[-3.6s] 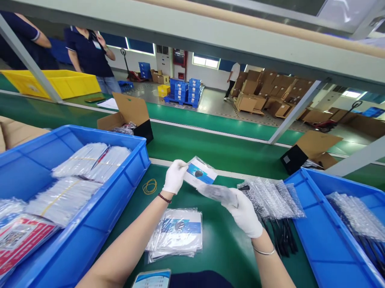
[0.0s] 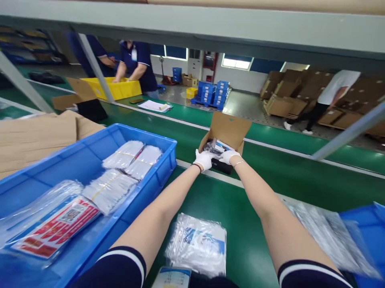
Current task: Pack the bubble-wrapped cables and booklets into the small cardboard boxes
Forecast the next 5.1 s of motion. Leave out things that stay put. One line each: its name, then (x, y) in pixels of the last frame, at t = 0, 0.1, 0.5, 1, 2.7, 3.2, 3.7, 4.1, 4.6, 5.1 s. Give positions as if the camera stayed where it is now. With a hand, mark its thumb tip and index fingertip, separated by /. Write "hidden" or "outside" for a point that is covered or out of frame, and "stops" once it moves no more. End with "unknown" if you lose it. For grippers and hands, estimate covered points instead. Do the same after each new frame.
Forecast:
blue and white booklet in plastic sleeve: (221, 147) (225, 148) (238, 157) (238, 157) (238, 157) hidden hidden hidden hidden hidden
bubble-wrapped black cable: (214, 150) (219, 152) (230, 160) (230, 160) (230, 160) hidden hidden hidden hidden hidden
blue and white booklet in plastic sleeve: (202, 240) (202, 240) (202, 240) (230, 223) (245, 225) (229, 190) (231, 189) (233, 187) (222, 183) (227, 185)
bubble-wrapped black cable: hidden hidden hidden (289, 230) (234, 204) (217, 218) (230, 210) (263, 199) (245, 192) (244, 193)
left hand: (210, 165)/(216, 158) (209, 166)/(216, 156) (192, 180)/(197, 171) (224, 224)/(230, 224) (237, 216)/(238, 209) (223, 197)/(222, 204) unknown

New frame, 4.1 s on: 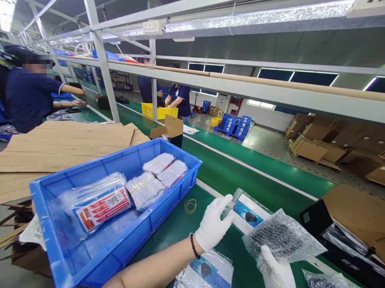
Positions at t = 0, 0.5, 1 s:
blue and white booklet in plastic sleeve: (250, 214) (239, 209) (244, 213)
bubble-wrapped black cable: (282, 238) (262, 227) (260, 228)
left hand: (229, 217)/(233, 202) (224, 212)/(222, 216) (234, 213)/(227, 215)
right hand: (262, 240)/(264, 236) (248, 231)/(248, 226) (256, 234)/(248, 227)

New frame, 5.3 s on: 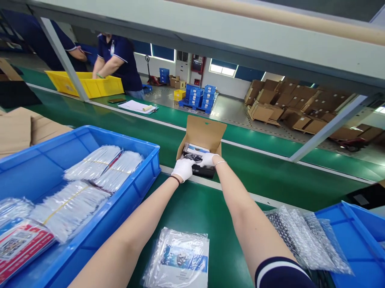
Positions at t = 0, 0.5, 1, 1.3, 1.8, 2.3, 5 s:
blue and white booklet in plastic sleeve: (196, 150) (211, 175) (211, 175) (211, 175) (211, 175) (211, 175) hidden
bubble-wrapped black cable: (194, 158) (208, 179) (208, 179) (208, 179) (208, 179) (208, 179) hidden
blue and white booklet in plastic sleeve: (183, 258) (183, 258) (202, 237) (217, 222) (217, 210) (210, 217) (209, 182)
bubble-wrapped black cable: hidden hidden hidden (286, 236) (280, 231) (211, 205) (217, 204)
left hand: (190, 169)/(195, 165) (188, 169)/(195, 162) (182, 198)/(187, 191) (208, 228)/(212, 228) (216, 219)/(215, 211) (209, 194)/(214, 194) (204, 199)/(209, 196)

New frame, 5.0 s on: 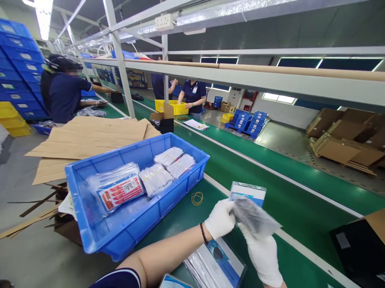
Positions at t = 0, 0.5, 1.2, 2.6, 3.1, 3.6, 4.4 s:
blue and white booklet in plastic sleeve: (248, 196) (246, 198) (232, 202) hidden hidden (236, 207) (233, 210)
bubble-wrapped black cable: (254, 216) (288, 213) (262, 212) (261, 212) (261, 215) (268, 224) (262, 222)
left hand: (239, 210)/(245, 210) (227, 192)/(230, 188) (224, 199)/(224, 189) unknown

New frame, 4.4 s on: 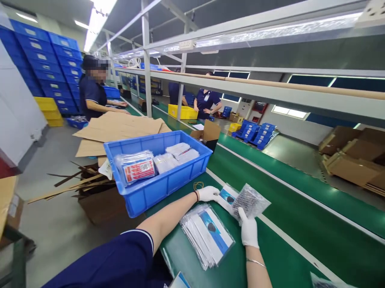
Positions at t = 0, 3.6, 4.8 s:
blue and white booklet in plastic sleeve: (228, 198) (239, 163) (259, 178)
bubble-wrapped black cable: (250, 203) (235, 169) (263, 185)
blue and white booklet in plastic sleeve: (211, 232) (211, 232) (217, 225)
right hand: (240, 207)/(239, 206) (241, 175)/(244, 174) (223, 237)/(227, 231)

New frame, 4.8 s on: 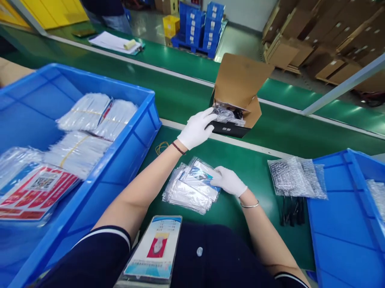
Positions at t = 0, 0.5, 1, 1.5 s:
blue and white booklet in plastic sleeve: (202, 178) (226, 157) (221, 157) (212, 158)
bubble-wrapped black cable: (282, 176) (282, 176) (268, 162) (208, 136)
left hand: (210, 128)/(217, 119) (224, 159)/(224, 159) (226, 156)/(225, 158) (209, 135)/(210, 141)
right hand: (210, 185)/(211, 176) (271, 162)/(266, 162) (277, 163)/(275, 166) (214, 148)/(215, 139)

